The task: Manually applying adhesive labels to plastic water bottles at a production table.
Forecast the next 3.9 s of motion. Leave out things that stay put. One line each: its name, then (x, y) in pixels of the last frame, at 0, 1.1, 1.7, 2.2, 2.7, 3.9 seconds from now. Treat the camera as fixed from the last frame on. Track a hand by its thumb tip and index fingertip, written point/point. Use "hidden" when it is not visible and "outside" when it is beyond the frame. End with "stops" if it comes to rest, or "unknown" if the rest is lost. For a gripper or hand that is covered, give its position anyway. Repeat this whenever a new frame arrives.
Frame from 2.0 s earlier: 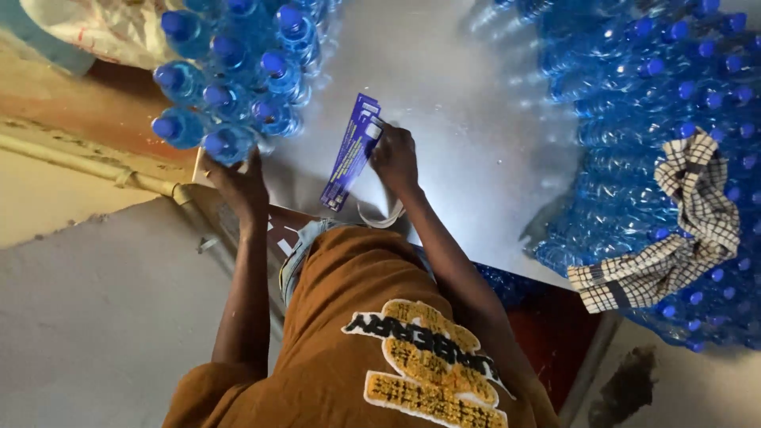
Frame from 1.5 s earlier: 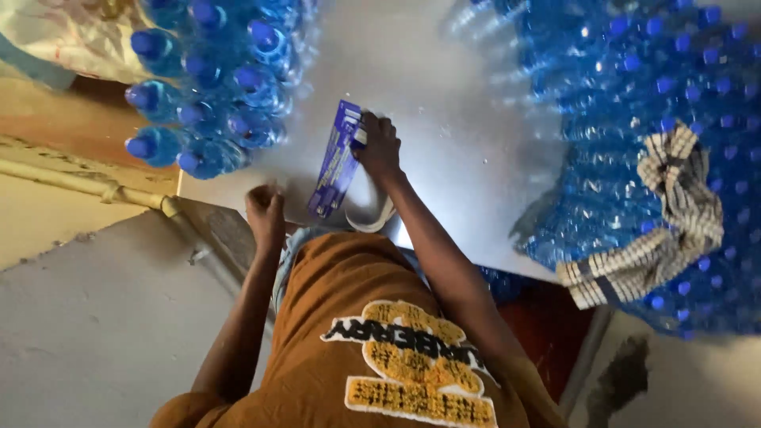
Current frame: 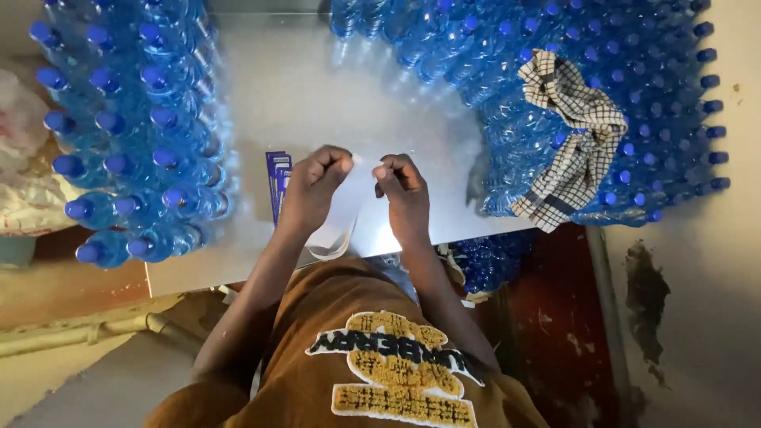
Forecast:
purple adhesive label: (357, 181) (382, 178) (281, 103) (408, 176) (437, 186) (519, 154)
left hand: (348, 160)/(353, 167) (369, 178)/(370, 172) (250, 79)/(249, 77) (411, 164)/(409, 158) (400, 149)/(401, 153) (410, 136)/(387, 138)
right hand: (379, 167)/(378, 166) (383, 193)/(414, 157) (413, 256)/(417, 249) (424, 184)/(420, 175) (483, 193)/(480, 192) (523, 170)/(533, 163)

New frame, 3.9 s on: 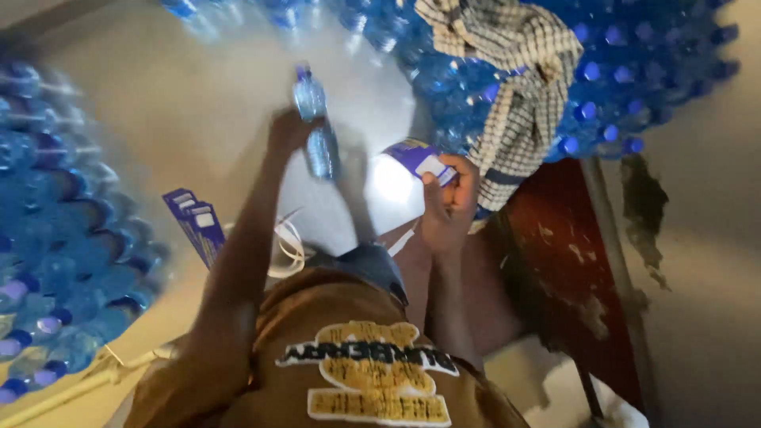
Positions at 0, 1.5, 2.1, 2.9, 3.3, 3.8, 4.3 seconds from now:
blue plastic water bottle: (314, 122) (303, 149) (303, 149) (278, 156) (278, 164) (276, 144) (298, 148)
purple adhesive label: (421, 160) (290, 190) (291, 188) (280, 191) (273, 195) (244, 179) (265, 208)
left hand: (329, 114)/(307, 119) (292, 182)/(278, 181) (287, 180)/(275, 179) (264, 176)/(258, 174) (256, 188)/(255, 186) (253, 174)/(249, 174) (277, 200)/(247, 193)
right hand: (432, 176)/(445, 161) (341, 169)/(345, 182) (339, 168)/(341, 181) (296, 165)/(294, 175) (293, 202)/(284, 190) (282, 119)/(259, 124) (350, 112)/(273, 110)

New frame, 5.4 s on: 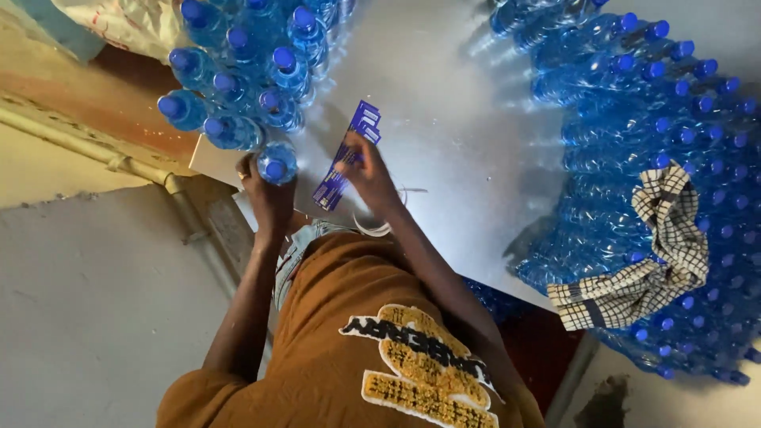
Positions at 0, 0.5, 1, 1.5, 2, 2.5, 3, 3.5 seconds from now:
blue plastic water bottle: (277, 163) (271, 144) stops
purple adhesive label: (348, 166) (344, 169) (354, 161) (444, 147) (459, 172) (485, 184) (466, 122) (512, 201)
left hand: (290, 170)/(263, 153) (294, 165)/(269, 161) (372, 126)/(375, 110) (449, 133)/(447, 125) (465, 152)/(463, 140) (481, 172)/(483, 181) (435, 85)/(443, 86) (521, 192)/(528, 180)
right hand: (334, 166)/(346, 139) (360, 160)/(368, 130) (383, 144)/(381, 143) (450, 147)/(442, 154) (478, 168)/(471, 171) (499, 195)/(491, 174) (490, 243)/(499, 239) (518, 234)/(525, 216)

